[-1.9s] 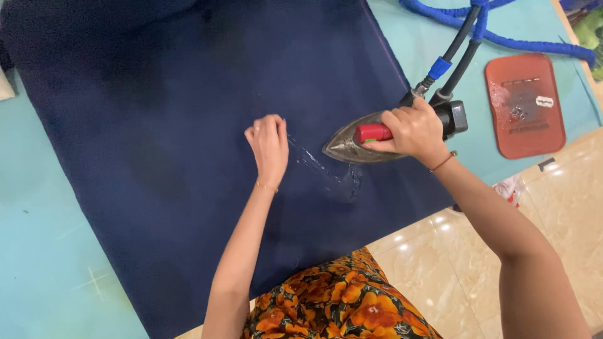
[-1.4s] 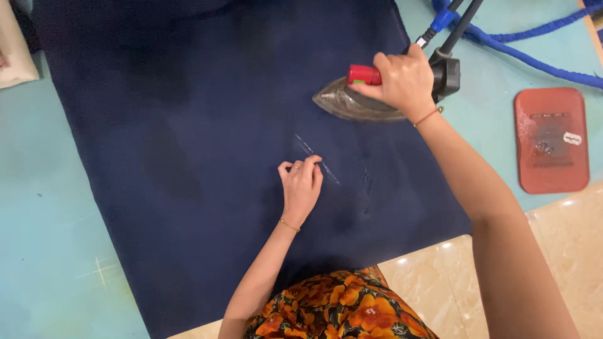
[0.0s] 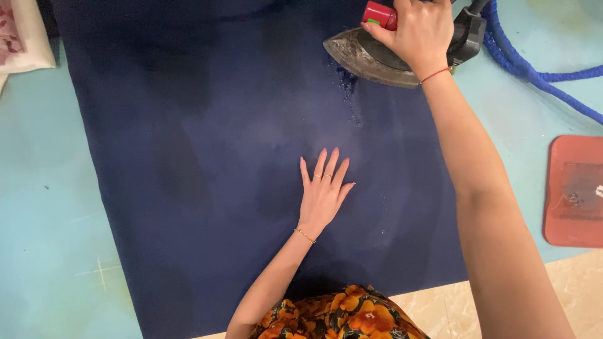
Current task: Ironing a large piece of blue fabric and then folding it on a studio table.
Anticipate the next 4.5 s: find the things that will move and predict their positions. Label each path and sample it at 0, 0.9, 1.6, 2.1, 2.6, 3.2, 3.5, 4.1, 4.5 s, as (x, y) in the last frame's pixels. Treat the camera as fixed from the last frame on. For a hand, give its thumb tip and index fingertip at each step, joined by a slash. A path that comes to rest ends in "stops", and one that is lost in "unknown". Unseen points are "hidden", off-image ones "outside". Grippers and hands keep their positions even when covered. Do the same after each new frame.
steam iron with red handle: (400, 45) (373, 57) (342, 48) (341, 45) (341, 59) (362, 66) (371, 25) (371, 14) (375, 16)
left hand: (354, 183)/(345, 159) (352, 185)/(342, 179) (353, 186)/(348, 180) (353, 186)/(348, 177) (351, 185)/(347, 175) (351, 184)/(345, 167) (351, 181)/(344, 159) (347, 178)/(337, 155) (275, 142)/(253, 125)
right hand: (375, 29)/(399, 9) (338, 45)/(375, 39) (301, 35)/(341, 30) (300, 32)/(342, 27) (300, 48)/(337, 39) (322, 62)/(363, 53) (341, 17)/(376, 9) outside (345, 1)/outside

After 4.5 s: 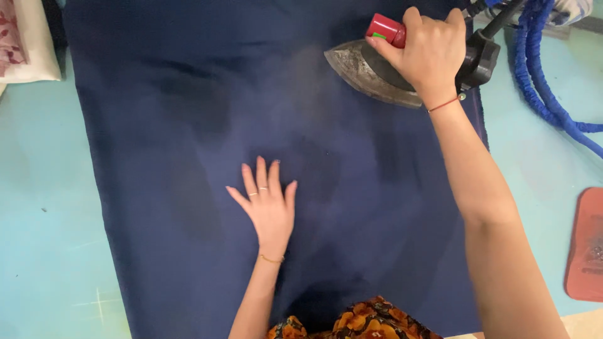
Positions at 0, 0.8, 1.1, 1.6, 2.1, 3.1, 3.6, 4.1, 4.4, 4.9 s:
steam iron with red handle: (409, 60) (338, 157) (312, 104) (302, 98) (294, 178) (278, 86) (305, 91) (352, 176) (368, 176) (340, 83)
left hand: (294, 181)/(273, 163) (208, 184)/(177, 176) (158, 190)/(126, 188) (105, 198)/(106, 203) (135, 183)/(117, 179) (239, 160)/(205, 141) (258, 162)/(228, 141) (257, 161)/(229, 142) (263, 161)/(235, 141) (274, 163)/(247, 141)
right hand: (378, 43)/(414, 42) (299, 161)/(333, 148) (268, 92)/(306, 83) (259, 88)/(296, 81) (259, 201)/(287, 173) (228, 72)/(267, 64) (262, 78)/(299, 74) (317, 180)/(353, 174) (335, 181)/(369, 172) (297, 60)/(336, 62)

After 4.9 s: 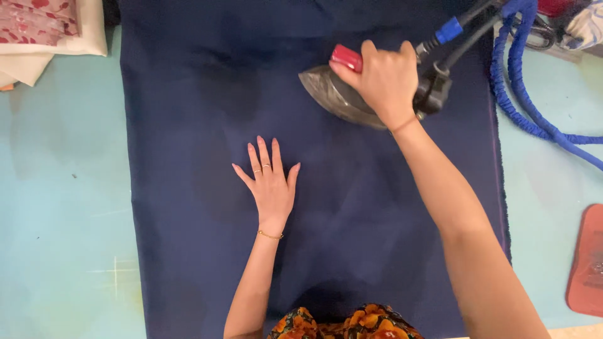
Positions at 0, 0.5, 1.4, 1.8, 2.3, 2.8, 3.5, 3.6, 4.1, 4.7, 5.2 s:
steam iron with red handle: (372, 89) (369, 87) (441, 186) (486, 111) (487, 61) (460, 76) (321, 106) (308, 96) (296, 84) (316, 181) (287, 129)
left hand: (298, 163)/(273, 140) (297, 164)/(272, 141) (323, 173)/(317, 166) (342, 182)/(332, 158) (342, 183)/(332, 159) (336, 179)/(336, 175) (330, 179)/(329, 176) (329, 179)/(329, 174) (302, 180)/(298, 173) (170, 205)/(148, 201) (171, 206)/(151, 200)
right hand: (331, 62)/(370, 67) (328, 65)/(367, 66) (406, 186)/(445, 185) (457, 97)/(499, 103) (467, 36)/(493, 19) (438, 59)/(474, 58) (275, 102)/(312, 93) (259, 91)/(297, 82) (249, 64)/(283, 61) (280, 198)/(308, 176) (241, 127)/(273, 112)

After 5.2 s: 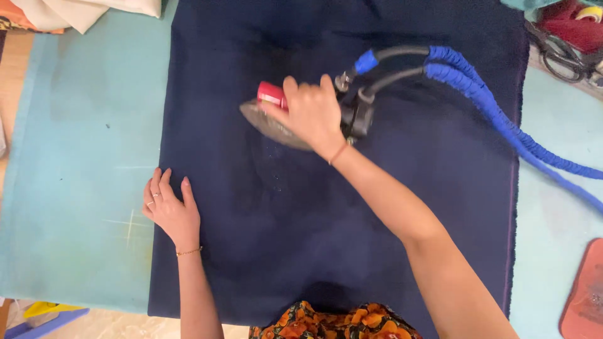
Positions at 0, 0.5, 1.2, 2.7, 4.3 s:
steam iron with red handle: (304, 115) (330, 79) (370, 119) (436, 73) (411, 137)
left hand: (185, 179)/(168, 172) (272, 173)/(255, 158) (311, 174)/(298, 157) (319, 173)/(311, 156) (466, 338)/(479, 333)
right hand: (259, 109)/(293, 97) (288, 54)/(324, 55) (330, 111)/(367, 108) (409, 52)/(445, 56) (373, 124)/(411, 128)

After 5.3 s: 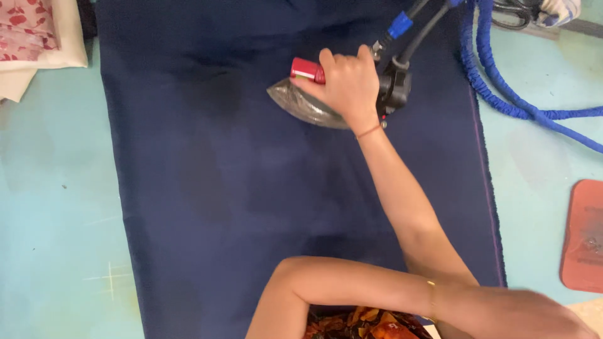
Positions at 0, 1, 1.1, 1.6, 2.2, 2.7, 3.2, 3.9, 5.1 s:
steam iron with red handle: (337, 90) (375, 127) (387, 118) (435, 47) (452, 90) (461, 63) (376, 118) (243, 95) (302, 212)
right hand: (292, 80)/(331, 73) (339, 126)/(378, 117) (348, 114)/(389, 108) (411, 35)/(438, 22) (424, 84)/(465, 75) (438, 55)/(472, 47) (343, 123)/(378, 111) (197, 84)/(232, 75) (272, 226)/(297, 204)

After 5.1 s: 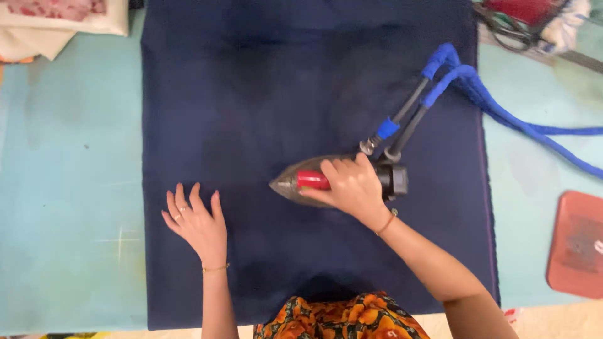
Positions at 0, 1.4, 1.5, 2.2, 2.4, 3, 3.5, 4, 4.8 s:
steam iron with red handle: (335, 181) (466, 172) (463, 166) (457, 175) (444, 210) (447, 161) (440, 100) (427, 114) (365, 229)
left hand: (216, 192)/(196, 185) (368, 238)/(357, 206) (383, 249)/(375, 214) (409, 312)/(423, 285) (411, 303)/(420, 291) (409, 263)/(415, 230) (399, 273)/(403, 239) (331, 241)/(313, 214) (220, 236)/(191, 224)
right hand: (304, 190)/(331, 173) (434, 150)/(473, 160) (431, 144)/(470, 152) (424, 154)/(462, 161) (410, 200)/(446, 201) (413, 148)/(450, 150) (417, 81)/(445, 83) (418, 110)/(436, 107) (351, 230)/(372, 218)

